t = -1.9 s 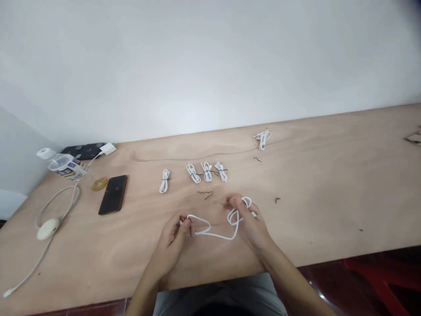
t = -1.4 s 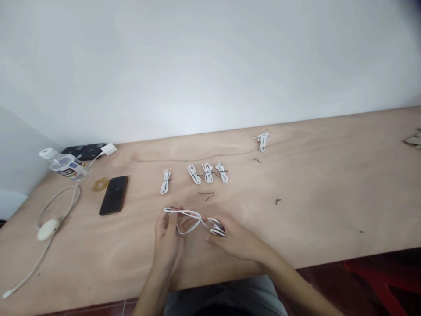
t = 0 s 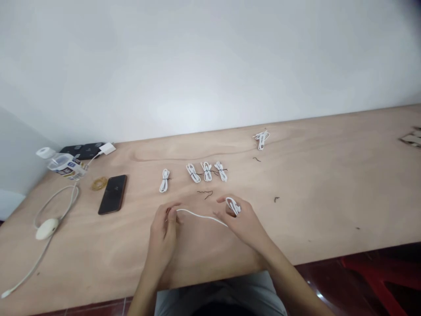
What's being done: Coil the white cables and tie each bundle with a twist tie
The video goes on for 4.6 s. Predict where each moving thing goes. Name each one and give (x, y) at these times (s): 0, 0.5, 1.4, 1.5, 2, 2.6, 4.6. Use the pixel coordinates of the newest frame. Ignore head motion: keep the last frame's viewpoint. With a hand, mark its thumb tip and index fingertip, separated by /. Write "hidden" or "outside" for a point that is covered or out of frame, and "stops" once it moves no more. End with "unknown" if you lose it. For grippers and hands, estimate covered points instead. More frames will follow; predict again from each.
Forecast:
white cable: (222, 213) (225, 207) (219, 221) (223, 220) (219, 219) (217, 235) hidden
left hand: (176, 210)/(180, 204) (187, 220)/(190, 212) (206, 226)/(205, 218) (200, 223)/(202, 221) (218, 232)/(215, 211) (213, 230)/(214, 241) unknown
right hand: (214, 211)/(218, 204) (234, 195)/(229, 207) (198, 228)/(203, 224) (207, 215)/(213, 218) (218, 205)/(211, 220) (215, 215)/(221, 223) (210, 184)/(208, 186)

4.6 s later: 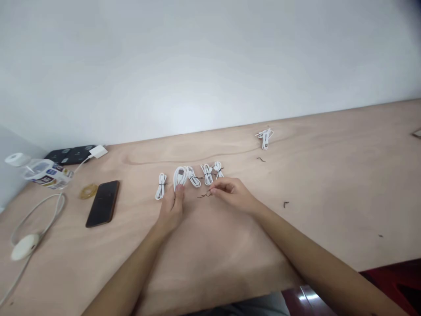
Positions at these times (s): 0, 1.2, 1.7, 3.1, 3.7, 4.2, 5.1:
white cable: hidden (218, 209) (207, 193) (210, 190) (209, 201) (204, 194) (206, 189)
black twist tie: (209, 191) (211, 213) (202, 200) (203, 197) (203, 199) (202, 198) (200, 192)
right hand: (212, 190)/(210, 193) (211, 200)/(207, 201) (207, 197)/(205, 195) (203, 198)/(200, 193) (207, 200)/(200, 200) (203, 199)/(203, 195) (205, 195)/(205, 195)

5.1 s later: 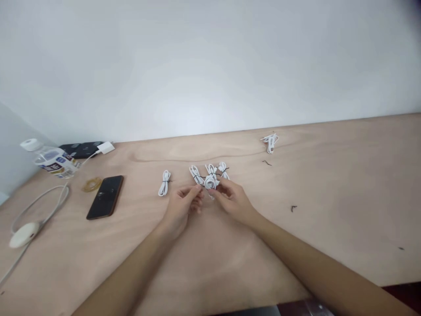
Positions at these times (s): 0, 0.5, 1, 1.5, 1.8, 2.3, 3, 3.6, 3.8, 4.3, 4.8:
white cable: (210, 184) (207, 189) (209, 196) (209, 195) (208, 181) (176, 176) (179, 177) stops
white cable: (196, 175) (196, 175) (196, 175) (196, 175) (196, 175) (196, 175) (196, 175) (201, 157) (196, 172) (195, 189) (198, 192)
black twist tie: (205, 188) (203, 192) (207, 193) (209, 194) (209, 187) (183, 175) hidden hidden hidden hidden hidden
black twist tie: (198, 176) (198, 176) (198, 176) (198, 176) (198, 176) (198, 176) (198, 176) (206, 161) (202, 174) (201, 192) (204, 193)
left hand: (203, 187)/(204, 193) (206, 189)/(206, 196) (201, 193)/(204, 193) (201, 196)/(207, 193) (206, 193)/(207, 186) (187, 177)/(182, 177) (190, 170)/(186, 167) (206, 156)/(198, 152) (202, 168)/(193, 163) (200, 186)/(194, 180) (205, 197)/(200, 185)
right hand: (210, 191)/(210, 192) (207, 195)/(204, 191) (209, 191)/(207, 199) (211, 191)/(208, 198) (209, 190)/(208, 189) (205, 206)/(191, 201) (203, 214)/(196, 218) (209, 200)/(203, 203) (213, 191)/(208, 190) (210, 195)/(205, 193) (209, 194)/(207, 193)

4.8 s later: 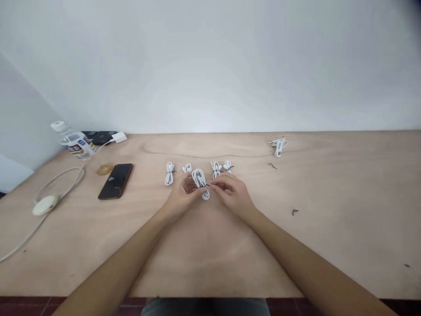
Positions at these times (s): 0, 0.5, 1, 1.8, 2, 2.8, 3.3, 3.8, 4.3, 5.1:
white cable: (201, 183) (199, 185) (201, 186) (199, 183) (200, 186) (198, 181) (206, 193) (207, 193) (204, 185) (207, 187)
black twist tie: (207, 185) (208, 185) (209, 186) (208, 189) (209, 190) (207, 182) (212, 192) (227, 185) (218, 198) (218, 198)
left hand: (207, 188)/(203, 178) (205, 186)/(203, 178) (208, 189)/(202, 181) (206, 186)/(204, 179) (207, 188)/(207, 178) (202, 182)/(201, 178) (210, 195)/(206, 175) (209, 195)/(213, 183) (204, 186)/(209, 178) (208, 189)/(211, 189)
right hand: (212, 187)/(209, 185) (212, 187)/(209, 186) (213, 184)/(213, 189) (210, 189)/(211, 196) (213, 187)/(213, 196) (210, 188)/(211, 192) (215, 189)/(216, 192) (226, 175)/(231, 181) (215, 185)/(212, 180) (211, 188)/(211, 177)

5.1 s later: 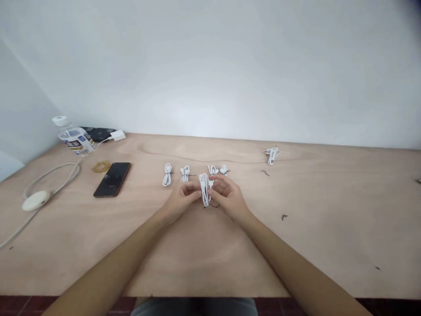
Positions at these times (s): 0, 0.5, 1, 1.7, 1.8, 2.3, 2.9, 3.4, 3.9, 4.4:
white cable: (205, 190) (206, 189) (204, 188) (201, 190) (198, 201) (199, 201) (205, 213) (208, 213) stops
left hand: (206, 191)/(208, 192) (206, 196)/(205, 198) (210, 201)/(208, 197) (188, 188)/(188, 186) (182, 187)/(184, 186) (143, 189)/(138, 188) (130, 214)/(129, 214) (181, 235)/(186, 233) (195, 236)/(201, 236) (200, 236)/(202, 235)
right hand: (209, 191)/(209, 180) (210, 190)/(209, 179) (208, 193)/(208, 179) (209, 193)/(208, 179) (208, 197)/(207, 187) (272, 191)/(272, 184) (297, 228)/(292, 222) (230, 245)/(230, 245) (212, 240)/(203, 227) (212, 241)/(205, 230)

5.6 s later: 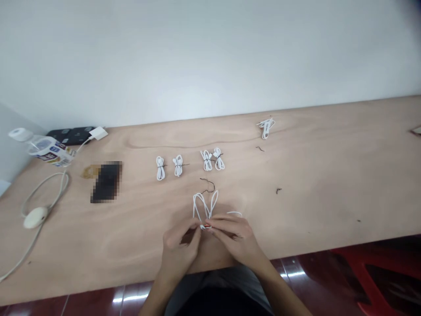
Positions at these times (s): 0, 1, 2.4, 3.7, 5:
white cable: (207, 208) (210, 211) (204, 224) (204, 233) (197, 214)
black twist tie: (209, 182) (209, 182) (209, 182) (209, 182) (205, 203)
left hand: (199, 228)/(203, 227) (186, 213)/(189, 207) (195, 233)/(202, 217) (204, 238)/(216, 221) (189, 221)/(197, 218)
right hand: (211, 230)/(203, 223) (243, 196)/(242, 196) (203, 232)/(197, 216) (203, 220)/(208, 236) (207, 212)/(201, 215)

